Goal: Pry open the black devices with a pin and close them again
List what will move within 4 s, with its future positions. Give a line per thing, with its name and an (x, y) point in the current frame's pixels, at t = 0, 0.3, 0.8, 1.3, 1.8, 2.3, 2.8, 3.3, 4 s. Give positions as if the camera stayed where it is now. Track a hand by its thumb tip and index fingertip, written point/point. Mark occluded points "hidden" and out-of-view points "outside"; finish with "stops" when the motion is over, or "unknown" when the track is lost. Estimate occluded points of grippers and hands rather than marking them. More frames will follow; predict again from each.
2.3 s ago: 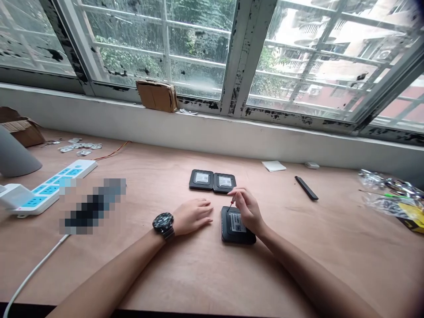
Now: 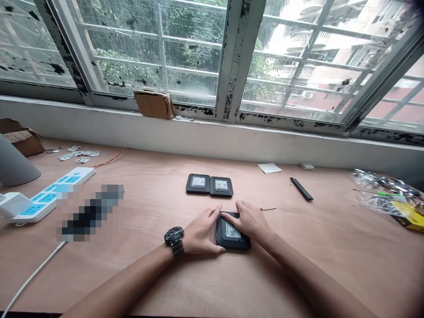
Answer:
black device cover with label: (232, 231) (232, 230) (232, 229) (232, 231) (233, 227) (242, 218) (242, 230) (241, 227) (241, 226)
black device base with green circuit board: (232, 236) (232, 235) (232, 234) (232, 234) (233, 232) (221, 226) (199, 224) (213, 224) (213, 224)
left hand: (223, 253)/(224, 205) (222, 254)/(222, 203) (228, 255)/(223, 207) (226, 255)/(221, 206) (225, 252)/(223, 205) (219, 247)/(212, 201) (195, 243)/(188, 207) (196, 250)/(193, 209) (189, 250)/(191, 211)
right hand: (224, 213)/(236, 213) (223, 214)/(236, 214) (227, 211)/(239, 215) (226, 215)/(238, 215) (226, 213)/(240, 216) (241, 207)/(249, 207) (257, 225)/(254, 231) (259, 226)/(250, 229) (256, 254)/(246, 206)

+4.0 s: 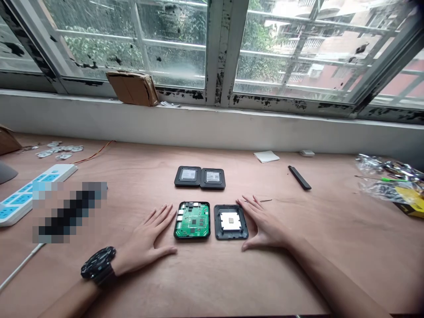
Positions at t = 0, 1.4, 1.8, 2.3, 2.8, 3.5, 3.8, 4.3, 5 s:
black device cover with label: (231, 222) (208, 225) (207, 226) (208, 225) (213, 222) (215, 223) (216, 224) (216, 222) (216, 221)
black device base with green circuit board: (193, 220) (193, 220) (193, 220) (193, 220) (205, 231) (213, 229) (214, 230) (217, 227) (217, 226)
small red-handled screwdriver pin: (261, 201) (261, 201) (261, 201) (261, 201) (261, 201) (261, 201) (261, 201) (251, 198) (228, 197)
left hand: (175, 249)/(177, 209) (185, 210)/(190, 200) (186, 210)/(190, 201) (185, 210)/(189, 202) (185, 210)/(190, 202) (203, 249)/(222, 242) (197, 243)/(214, 239) (199, 225)/(201, 204) (210, 250)/(206, 206)
right hand: (246, 250)/(237, 200) (199, 247)/(196, 207) (198, 248)/(197, 208) (198, 248)/(198, 209) (214, 246)/(209, 202) (224, 251)/(216, 217) (230, 241)/(219, 218) (249, 201)/(246, 199) (235, 187)/(227, 187)

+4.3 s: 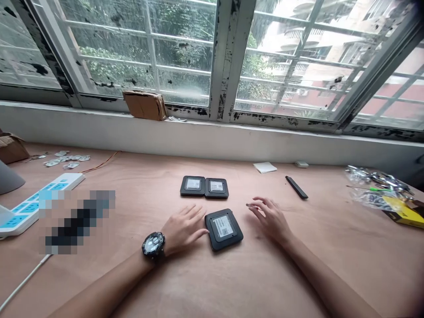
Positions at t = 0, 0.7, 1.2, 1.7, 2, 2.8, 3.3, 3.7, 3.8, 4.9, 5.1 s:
black device cover with label: (223, 229) (224, 228) (225, 232) (225, 232) (225, 232) (225, 232) (225, 231) (211, 231) (202, 227) (171, 183) (177, 182)
black device base with green circuit board: (224, 234) (224, 233) (225, 237) (225, 237) (225, 237) (225, 237) (226, 236) (211, 236) (202, 232) (171, 185) (176, 185)
black square device with label: (193, 186) (193, 186) (193, 186) (193, 186) (193, 186) (193, 186) (193, 186) (193, 186) (193, 186) (196, 185) (201, 185)
black device cover with label: (216, 187) (216, 187) (216, 187) (216, 187) (216, 187) (216, 187) (216, 187) (216, 187) (216, 187) (219, 207) (218, 218)
black device base with green circuit board: (216, 191) (216, 191) (216, 191) (216, 191) (216, 191) (216, 191) (216, 191) (216, 191) (216, 191) (218, 212) (217, 223)
small red-handled screwdriver pin: (254, 206) (233, 204) (231, 207) (219, 206) (215, 207) (245, 199) (253, 202) (254, 199) (255, 197) (259, 202) (259, 202)
left hand: (207, 232)/(208, 212) (219, 256)/(214, 213) (215, 258)/(215, 213) (199, 248)/(203, 214) (198, 232)/(199, 214) (194, 224)/(190, 223) (217, 266)/(227, 230) (210, 253)/(221, 232) (201, 247)/(211, 228) (185, 195)/(191, 185) (191, 194)/(196, 185)
right hand: (253, 209)/(250, 207) (241, 195)/(234, 195) (235, 200)/(227, 200) (227, 197)/(230, 197) (222, 201)/(225, 200) (245, 203)/(248, 202) (244, 215)/(239, 216) (246, 216)/(243, 218) (246, 214)/(244, 217) (219, 234)/(214, 220) (223, 232)/(218, 232)

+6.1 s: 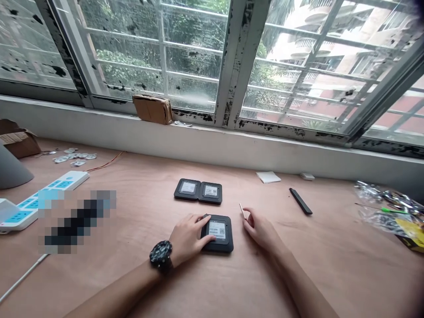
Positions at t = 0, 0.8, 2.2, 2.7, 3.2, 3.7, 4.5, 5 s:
small red-handled screwdriver pin: (244, 215) (240, 205) (228, 222) (229, 227) (234, 230) (210, 217) (204, 214) (244, 217)
left hand: (214, 235)/(212, 216) (215, 249)/(213, 215) (209, 259)/(203, 232) (208, 265)/(206, 235) (205, 260)/(206, 238) (202, 261)/(200, 244) (199, 255)/(193, 248) (202, 260)/(199, 247)
right hand: (246, 219)/(243, 211) (247, 210)/(246, 210) (237, 219)/(231, 209) (236, 208)/(229, 209) (242, 209)/(233, 206) (226, 203)/(220, 204) (215, 204)/(210, 205) (245, 217)/(242, 217)

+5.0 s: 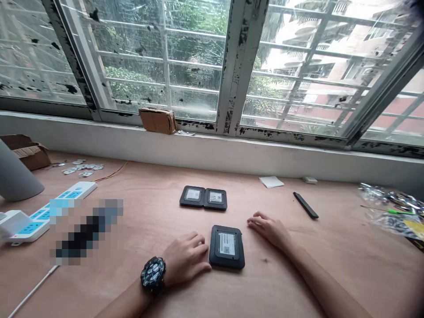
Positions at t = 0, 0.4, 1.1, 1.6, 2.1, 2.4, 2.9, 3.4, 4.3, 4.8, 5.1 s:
black device cover with label: (227, 246) (227, 246) (230, 243) (229, 246) (229, 243) (236, 236) (253, 240) (249, 242) (244, 242) (255, 242) (270, 237)
black device base with green circuit board: (227, 251) (227, 251) (230, 249) (229, 252) (229, 251) (217, 243) (210, 241) (213, 241) (212, 241) (217, 242) (224, 248)
small red-handled screwdriver pin: (252, 222) (266, 223) stops
left hand: (212, 268)/(208, 254) (211, 264)/(211, 245) (223, 269)/(225, 220) (224, 273)/(223, 220) (224, 272)/(221, 217) (221, 270)/(213, 221) (203, 256)/(203, 232) (197, 258)/(204, 237) (192, 261)/(198, 227) (203, 261)/(211, 222) (211, 263)/(215, 226)
right hand: (252, 222)/(249, 223) (248, 229)/(243, 221) (232, 237)/(241, 230) (223, 238)/(237, 231) (224, 237)/(236, 229) (237, 225)/(243, 225) (268, 243)/(266, 247) (268, 247)/(263, 250) (266, 276)/(258, 226) (267, 259)/(266, 218) (283, 234)/(271, 204)

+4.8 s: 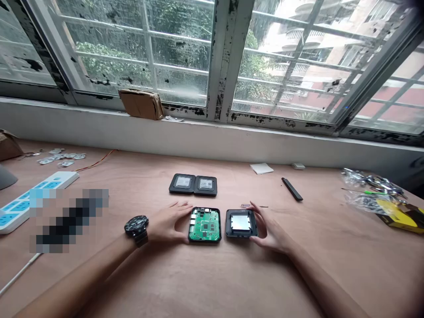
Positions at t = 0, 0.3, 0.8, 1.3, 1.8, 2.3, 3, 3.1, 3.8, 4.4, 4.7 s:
black device cover with label: (241, 223) (254, 218) (210, 225) (210, 227) (210, 228) (216, 225) (218, 223) (218, 223) (216, 228) stops
black device base with green circuit board: (205, 225) (212, 230) (212, 230) (212, 230) (212, 230) (218, 232) (218, 229) (219, 228) (216, 234) stops
small red-handled screwdriver pin: (254, 206) (254, 206) (254, 206) (254, 206) (254, 206) (254, 206) (254, 206) (254, 206) (246, 207) (236, 207) (225, 209)
left hand: (190, 243)/(199, 208) (198, 244)/(203, 211) (189, 224)/(194, 210) (189, 223)/(193, 211) (189, 222)/(193, 211) (205, 249)/(214, 241) (203, 246)/(219, 240) (204, 246)/(217, 240) (197, 227)/(206, 218) (204, 236)/(207, 220) (192, 219)/(196, 213)
right hand: (251, 238)/(252, 202) (265, 215)/(257, 188) (201, 245)/(197, 209) (203, 246)/(200, 211) (202, 249)/(200, 211) (224, 251)/(220, 211) (225, 248)/(217, 216) (225, 247)/(217, 217) (245, 206)/(241, 198) (246, 198)/(240, 191) (234, 204)/(227, 198)

